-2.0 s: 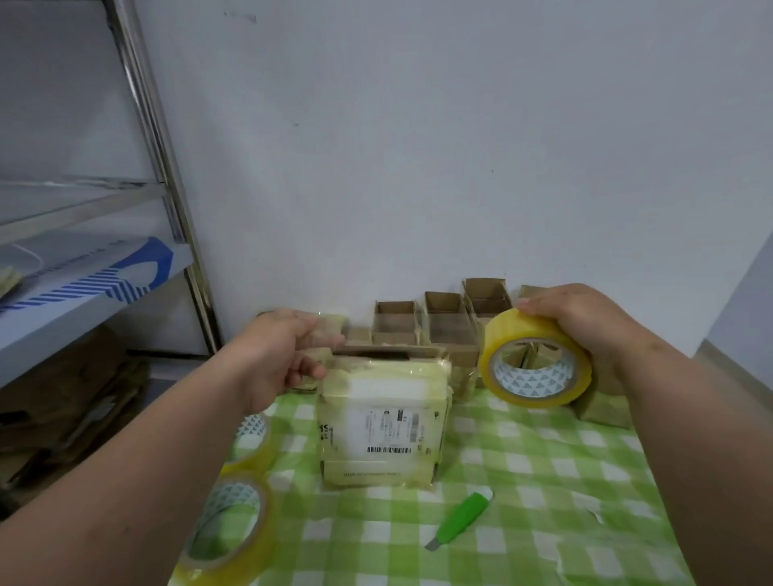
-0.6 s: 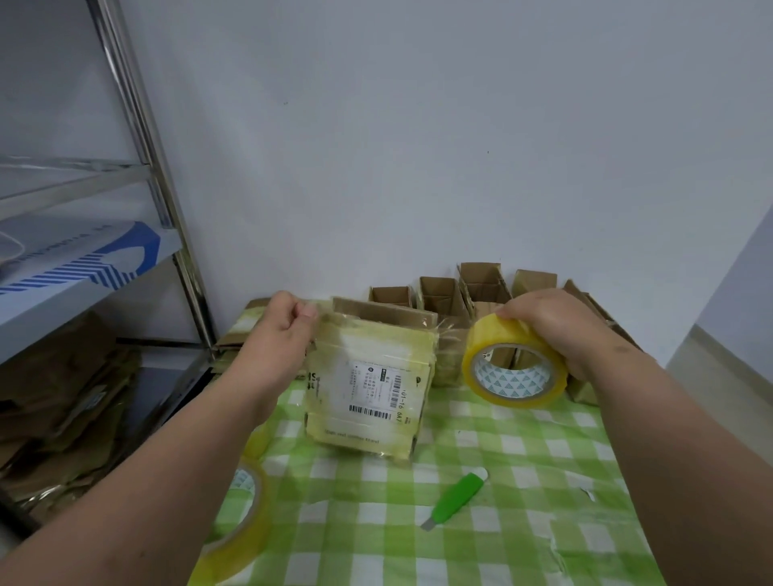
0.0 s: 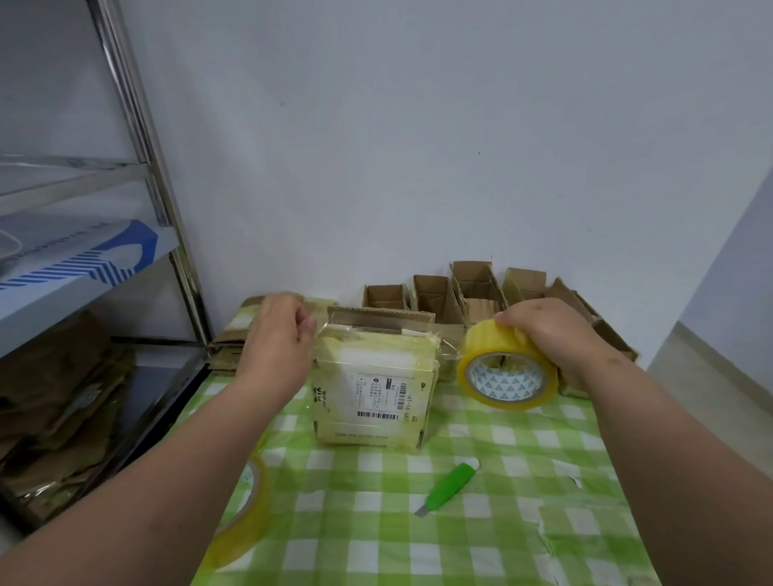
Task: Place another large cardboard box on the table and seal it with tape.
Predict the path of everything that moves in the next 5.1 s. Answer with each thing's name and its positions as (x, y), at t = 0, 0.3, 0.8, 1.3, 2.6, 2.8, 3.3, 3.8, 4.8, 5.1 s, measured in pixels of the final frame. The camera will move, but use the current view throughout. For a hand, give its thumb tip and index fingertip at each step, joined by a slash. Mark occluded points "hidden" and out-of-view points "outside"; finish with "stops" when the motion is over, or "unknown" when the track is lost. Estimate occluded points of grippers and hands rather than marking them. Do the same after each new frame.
pale yellow cardboard box: (374, 381) (381, 376) (375, 381) (375, 383) (372, 385) (376, 386) (374, 386) (376, 387) (377, 378) (399, 382)
yellow packing tape roll: (507, 366) (507, 360) (495, 355) (481, 380) (489, 379) (489, 379) (489, 379) (489, 379) (387, 507) (416, 494)
left hand: (308, 312)/(303, 323) (319, 299)/(320, 308) (306, 311)/(309, 320) (319, 327)/(319, 321) (323, 337)/(321, 312) (380, 349)/(370, 315) (389, 360)/(367, 320) (387, 373)/(342, 311) (348, 372)/(354, 345) (393, 385)/(392, 346)
right hand: (492, 313)/(492, 324) (493, 311)/(503, 325) (487, 311)/(500, 336) (465, 337)/(486, 354) (391, 366)/(402, 333) (380, 385)/(386, 326) (389, 376)/(399, 324) (400, 389)/(404, 326) (376, 399)/(409, 359) (407, 387)/(424, 365)

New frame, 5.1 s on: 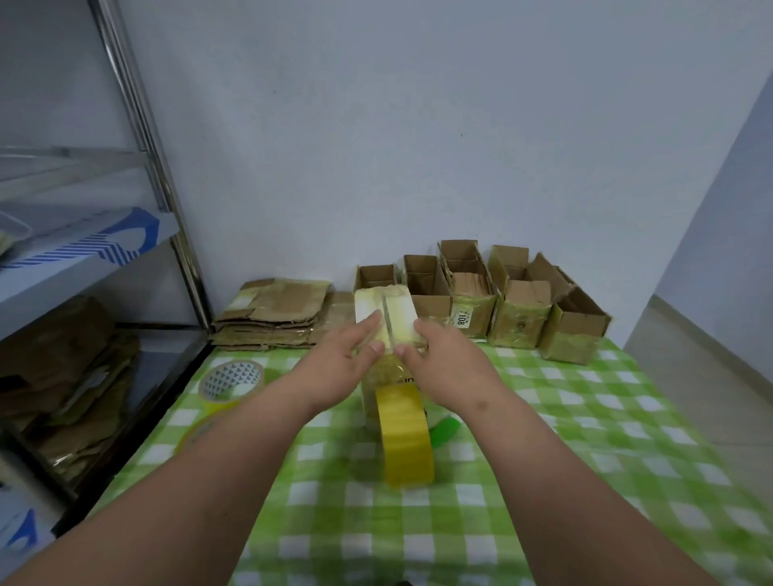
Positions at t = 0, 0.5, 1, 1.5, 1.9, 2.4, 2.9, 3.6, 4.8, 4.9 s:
pale yellow cardboard box: (388, 341) (402, 345) stops
yellow packing tape roll: (405, 435) (404, 434) (409, 425) (407, 451) (407, 446) (405, 447) (403, 444) (406, 445) (401, 448) (399, 450)
green utility knife: (444, 431) (444, 431) (444, 431) (444, 431) (440, 435) (478, 426) (443, 392) (435, 380) (449, 439) (448, 433)
left hand: (382, 341)/(381, 310) (396, 364)/(399, 327) (399, 358)/(396, 332) (400, 359)/(395, 323) (393, 387)/(389, 319) (393, 382)/(363, 346) (404, 389)/(393, 384) (403, 387)/(394, 393) (397, 392)/(398, 399) (392, 389)/(393, 398)
right hand: (395, 343)/(410, 327) (404, 385)/(430, 420) (408, 423)/(396, 431) (404, 426)/(413, 461) (454, 418)/(444, 419) (475, 425)/(480, 422) (439, 391)/(436, 386) (423, 373)/(424, 372) (453, 413)/(453, 411) (445, 402)/(451, 424)

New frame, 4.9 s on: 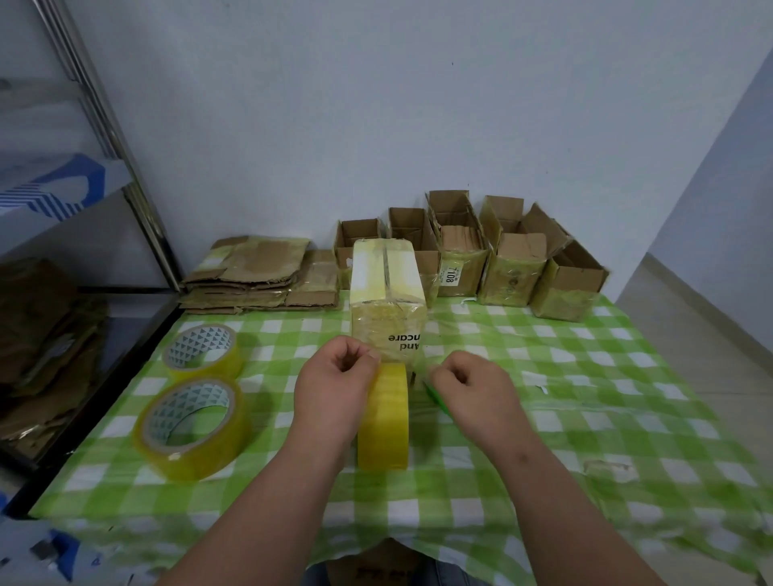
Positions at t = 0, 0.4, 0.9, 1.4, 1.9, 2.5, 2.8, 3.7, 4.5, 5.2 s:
yellow packing tape roll: (383, 416) (383, 408) (385, 400) (392, 381) (482, 380) (501, 307) (498, 305) (468, 329) (447, 345) (447, 345)
green utility knife: (435, 396) (440, 401) (447, 406) (453, 410) stops
left hand: (373, 352)/(374, 363) (351, 345)/(353, 351) (349, 346)/(343, 358) (337, 312)/(331, 324) (294, 270)/(284, 277) (326, 292)/(320, 293) (326, 296)/(322, 297) (344, 311)/(348, 278) (369, 297)/(365, 267) (364, 304)/(366, 267)
right hand: (431, 365)/(437, 388) (378, 399)/(378, 400) (376, 391)/(385, 390) (422, 382)/(414, 376) (513, 317)/(509, 342) (498, 257)/(514, 284) (492, 256)/(503, 282) (475, 288)/(463, 290) (423, 299)/(431, 317) (419, 305)/(433, 330)

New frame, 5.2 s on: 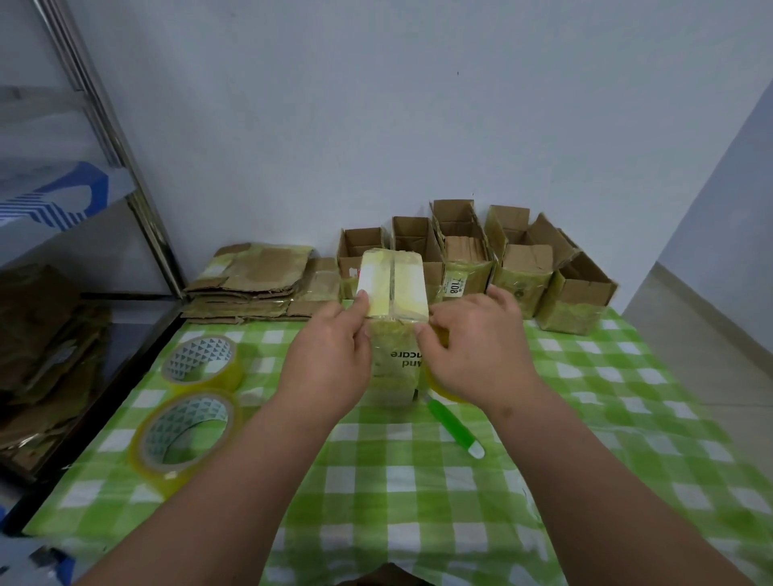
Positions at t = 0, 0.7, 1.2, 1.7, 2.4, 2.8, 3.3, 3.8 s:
yellow packing tape roll: (446, 370) (446, 370) (446, 370) (459, 372) (390, 404) (375, 401) (378, 428) (378, 422)
green utility knife: (455, 426) (455, 426) (455, 426) (455, 426) hidden hidden hidden (436, 405)
left hand: (365, 319)/(368, 281) (373, 319)/(367, 293) (376, 323)/(364, 296) (381, 325)/(365, 298) (376, 323)/(350, 280) (367, 315)/(350, 276) (352, 317)/(345, 295) (358, 363)/(336, 284)
right hand: (422, 322)/(436, 346) (403, 321)/(431, 337) (411, 318)/(439, 340) (420, 339)/(432, 311) (387, 381)/(392, 347) (384, 406)/(384, 355) (375, 418)/(382, 370) (441, 402)/(449, 386)

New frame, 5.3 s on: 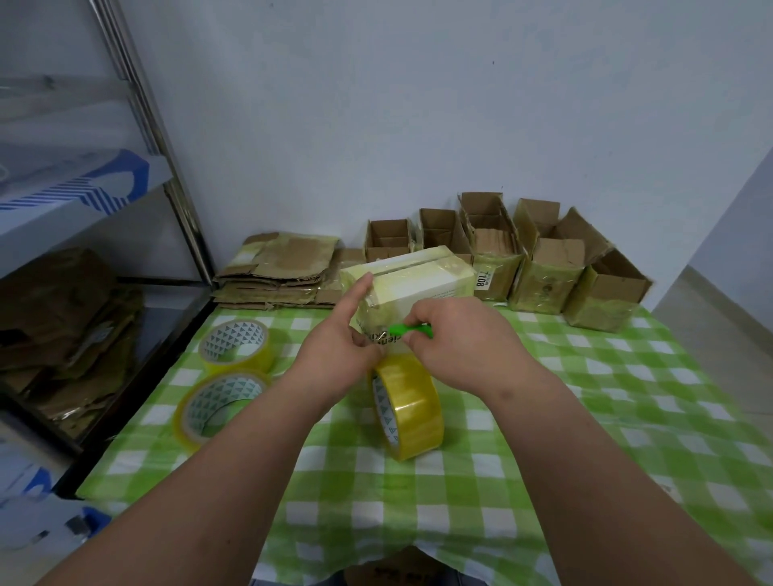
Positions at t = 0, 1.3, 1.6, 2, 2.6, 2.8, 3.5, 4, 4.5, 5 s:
pale yellow cardboard box: (408, 300) (409, 299) (410, 301) (404, 306) (406, 308) (405, 310) (409, 310) (413, 313) (384, 321) (371, 323)
yellow packing tape roll: (407, 406) (406, 408) (408, 407) (435, 377) (447, 370) (448, 367) (452, 366) (452, 376) (438, 391) (433, 396)
green utility knife: (413, 330) hidden hidden hidden (489, 385) stops
left hand: (382, 347)/(373, 268) (393, 349)/(372, 266) (388, 324)/(377, 267) (386, 309)/(376, 267) (382, 313)/(375, 266) (376, 313)/(381, 269) (366, 302)/(385, 270) (405, 312)/(384, 278) (333, 289)/(332, 260) (360, 281)/(304, 258)
right hand: (407, 326)/(405, 322) (389, 352)/(395, 346) (394, 341)/(395, 336) (413, 326)/(423, 331) (425, 319)/(434, 323) (429, 313)/(436, 317) (436, 308)/(442, 308) (436, 314)/(448, 319) (427, 320)/(438, 324) (431, 344)/(444, 348)

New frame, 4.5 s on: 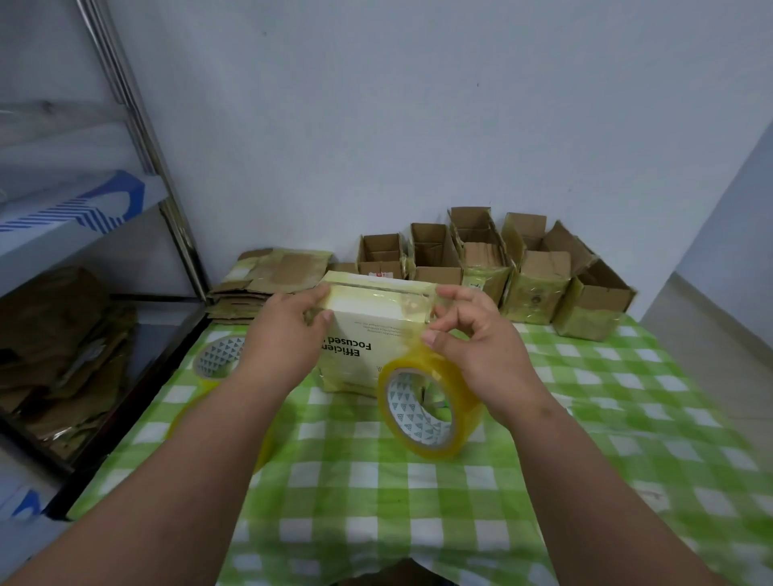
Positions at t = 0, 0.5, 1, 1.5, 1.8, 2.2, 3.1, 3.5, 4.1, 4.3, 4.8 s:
yellow packing tape roll: (429, 404) (424, 408) (416, 412) (424, 418) (430, 411) (417, 439) (382, 376) (473, 381) (475, 363) (474, 369) (448, 382)
left hand: (325, 305)/(324, 276) (352, 296)/(297, 274) (357, 285)/(340, 269) (385, 294)/(364, 276) (382, 284)/(380, 272) (434, 358)/(404, 343) (300, 297)/(282, 315) (264, 275)/(247, 287) (292, 302)/(282, 309) (294, 311)/(286, 314) (331, 342)/(330, 355)
right hand: (417, 334)/(428, 337) (422, 357)/(434, 361) (428, 356)/(441, 356) (424, 361)/(433, 357) (427, 353)/(433, 348) (407, 344)/(397, 341) (420, 430)/(405, 363) (487, 349)/(470, 314) (474, 316)/(470, 322) (479, 324)/(471, 332) (449, 337)/(440, 328)

